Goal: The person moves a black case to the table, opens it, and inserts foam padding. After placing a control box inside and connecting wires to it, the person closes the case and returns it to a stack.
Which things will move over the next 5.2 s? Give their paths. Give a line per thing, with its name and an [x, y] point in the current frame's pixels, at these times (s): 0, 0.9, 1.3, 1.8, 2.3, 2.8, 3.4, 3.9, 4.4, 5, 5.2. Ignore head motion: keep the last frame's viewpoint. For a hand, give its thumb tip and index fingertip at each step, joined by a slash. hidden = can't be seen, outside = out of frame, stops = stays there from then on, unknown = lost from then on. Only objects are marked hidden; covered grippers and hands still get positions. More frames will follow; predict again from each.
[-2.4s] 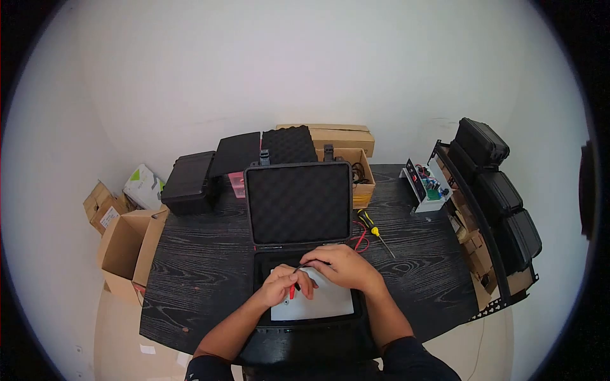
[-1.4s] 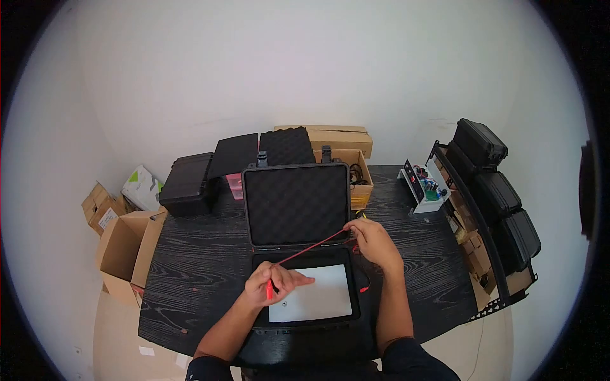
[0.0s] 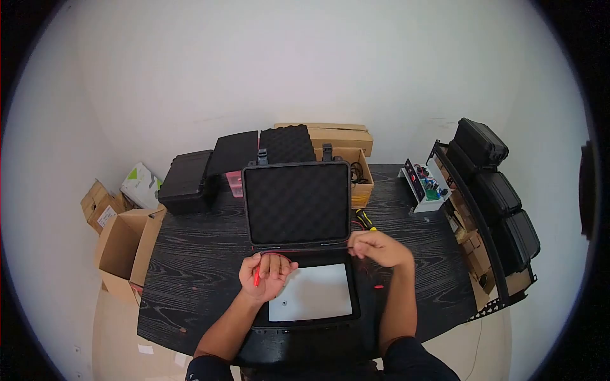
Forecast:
red and black test lead cable: [281, 252] [282, 262] [277, 248] [312, 245] [296, 259] [304, 246] [282, 254] [303, 271] [287, 253] [277, 248] [279, 246]
left hand: [255, 253]/[260, 280] [266, 252]/[282, 259] [250, 250]/[255, 270] [254, 252]/[259, 273] [283, 269]/[282, 287] [252, 248]/[263, 260] [288, 252]/[298, 245] [290, 270]/[283, 290] [261, 254]/[263, 277] [247, 246]/[253, 266] [252, 249]/[257, 269]
right hand: [353, 248]/[356, 257] [311, 261]/[308, 260] [337, 249]/[345, 256] [407, 223]/[420, 238] [323, 260]/[318, 247] [329, 248]/[326, 250] [309, 278]/[310, 285] [322, 261]/[320, 258] [353, 247]/[355, 256] [409, 243]/[396, 244] [416, 243]/[410, 237]

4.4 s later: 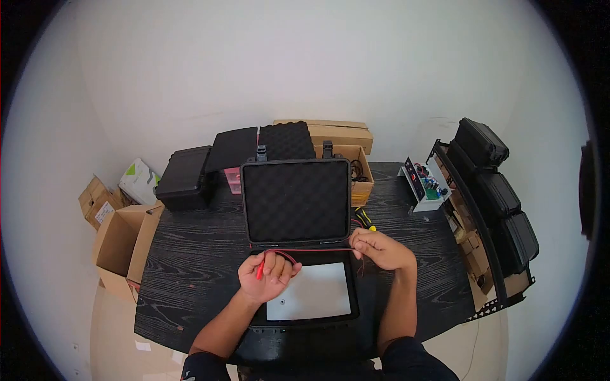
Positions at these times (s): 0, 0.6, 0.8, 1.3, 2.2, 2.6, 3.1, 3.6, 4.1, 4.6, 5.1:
red and black test lead cable: [286, 251] [275, 246] [277, 244] [285, 258] [277, 251] [290, 264] [280, 253] [274, 251] [299, 272] [296, 264] [291, 260]
left hand: [259, 253]/[261, 276] [245, 244]/[251, 265] [250, 247]/[255, 268] [270, 261]/[283, 283] [247, 254]/[255, 278] [277, 269]/[283, 292] [259, 262]/[278, 273] [284, 246]/[291, 241] [296, 264]/[295, 288] [290, 265]/[291, 284] [278, 264]/[284, 285]
right hand: [353, 246]/[354, 255] [409, 243]/[395, 243] [415, 242]/[410, 236] [308, 259]/[298, 248] [401, 225]/[408, 243] [371, 235]/[372, 220] [310, 254]/[306, 248] [303, 280]/[301, 283] [312, 258]/[310, 256] [312, 256]/[316, 263] [309, 259]/[319, 269]

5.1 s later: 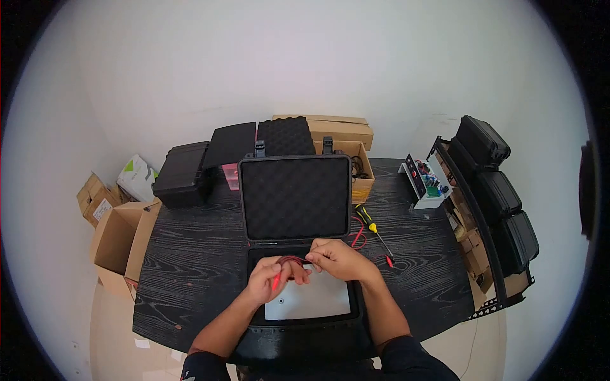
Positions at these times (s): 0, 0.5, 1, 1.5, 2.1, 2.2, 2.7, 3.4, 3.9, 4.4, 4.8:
red and black test lead cable: [290, 259] [274, 247] [284, 251] [273, 246] [293, 253] [304, 262] [301, 274] [272, 248] [260, 246] [306, 270] [295, 269]
left hand: [276, 263]/[282, 285] [247, 252]/[254, 272] [265, 256]/[268, 278] [258, 250]/[273, 266] [296, 256]/[302, 262] [303, 264]/[308, 274] [297, 260]/[306, 285] [248, 251]/[252, 273] [251, 241]/[257, 239] [305, 283]/[313, 278] [285, 269]/[285, 288]
right hand: [308, 258]/[319, 268] [366, 259]/[373, 267] [398, 227]/[403, 219] [308, 254]/[305, 248] [305, 265]/[310, 268] [309, 259]/[314, 262] [315, 267]/[313, 261] [326, 250]/[322, 252] [314, 267]/[312, 268] [312, 265]/[313, 267] [314, 256]/[315, 258]

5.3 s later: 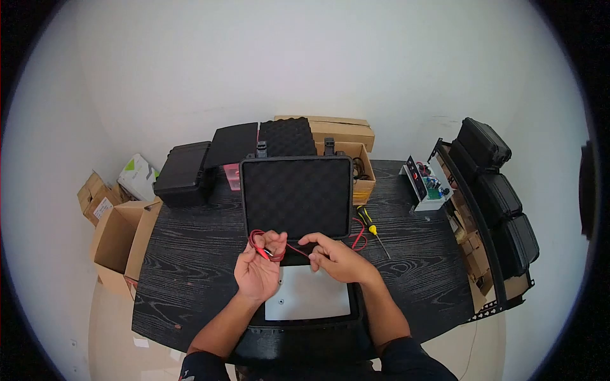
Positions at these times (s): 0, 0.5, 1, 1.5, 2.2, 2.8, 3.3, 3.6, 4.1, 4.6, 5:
red and black test lead cable: [263, 248] [282, 251] [285, 251] [291, 257] [257, 284] [249, 296] [253, 301] [256, 298] [258, 292] hidden hidden
left hand: [254, 249]/[261, 245] [288, 273]/[292, 240] [279, 252]/[299, 241] [296, 264]/[304, 239] [259, 301]/[252, 270] [257, 312]/[244, 282] [263, 315]/[250, 288] [269, 306]/[251, 293] [258, 300]/[257, 292] [259, 300]/[258, 290] [261, 297]/[258, 287]
right hand: [313, 255]/[303, 258] [298, 274]/[294, 264] [293, 267]/[293, 256] [295, 265]/[300, 256] [270, 285]/[259, 271] [260, 292]/[244, 281] [259, 298]/[251, 287] [263, 301]/[253, 288] [265, 297]/[250, 280] [263, 294]/[256, 285] [268, 283]/[260, 277]

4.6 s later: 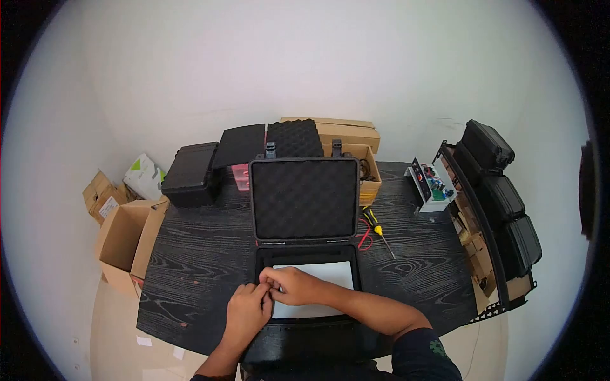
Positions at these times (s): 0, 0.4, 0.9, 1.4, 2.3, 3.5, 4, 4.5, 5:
black power cord: hidden hidden hidden hidden hidden [424, 151] [422, 180] [413, 249] [341, 226]
left hand: [267, 297]/[266, 288] [269, 295]/[266, 285] [268, 293]/[265, 290] [268, 295]/[265, 273] [278, 286]/[279, 266] [288, 291]/[290, 272] [346, 277]/[339, 236] [359, 286]/[366, 274] [284, 235]/[291, 246]
right hand: [271, 292]/[265, 283] [276, 281]/[268, 275] [275, 280]/[272, 275] [275, 279]/[273, 275] [351, 167]/[355, 165] [432, 173]/[433, 156] [442, 202]/[447, 177] [451, 206]/[467, 182] [436, 215]/[434, 208]

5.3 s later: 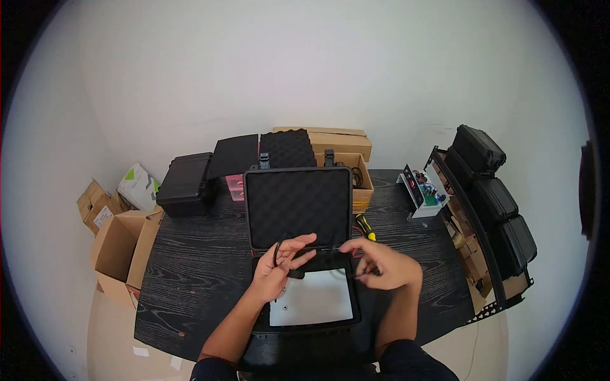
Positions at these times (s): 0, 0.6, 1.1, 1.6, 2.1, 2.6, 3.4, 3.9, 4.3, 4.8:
black power cord: [319, 250] [309, 271] [300, 270] [294, 269] [282, 273] [306, 289] [291, 287] [253, 269] stops
left hand: [294, 261]/[303, 244] [297, 279]/[319, 246] [291, 292]/[311, 289] [296, 264]/[306, 232] [269, 252]/[292, 255] [311, 266]/[322, 286] [299, 255]/[311, 285] [259, 270]/[266, 269] [256, 273]/[258, 269] [257, 273]/[251, 265]
right hand: [364, 276]/[351, 252] [321, 278]/[314, 269] [317, 270]/[311, 259] [311, 289]/[313, 284] [321, 260]/[318, 254] [315, 287]/[312, 279] [302, 285]/[302, 278] [265, 269]/[263, 262] [256, 266]/[258, 265] [260, 270]/[265, 267]

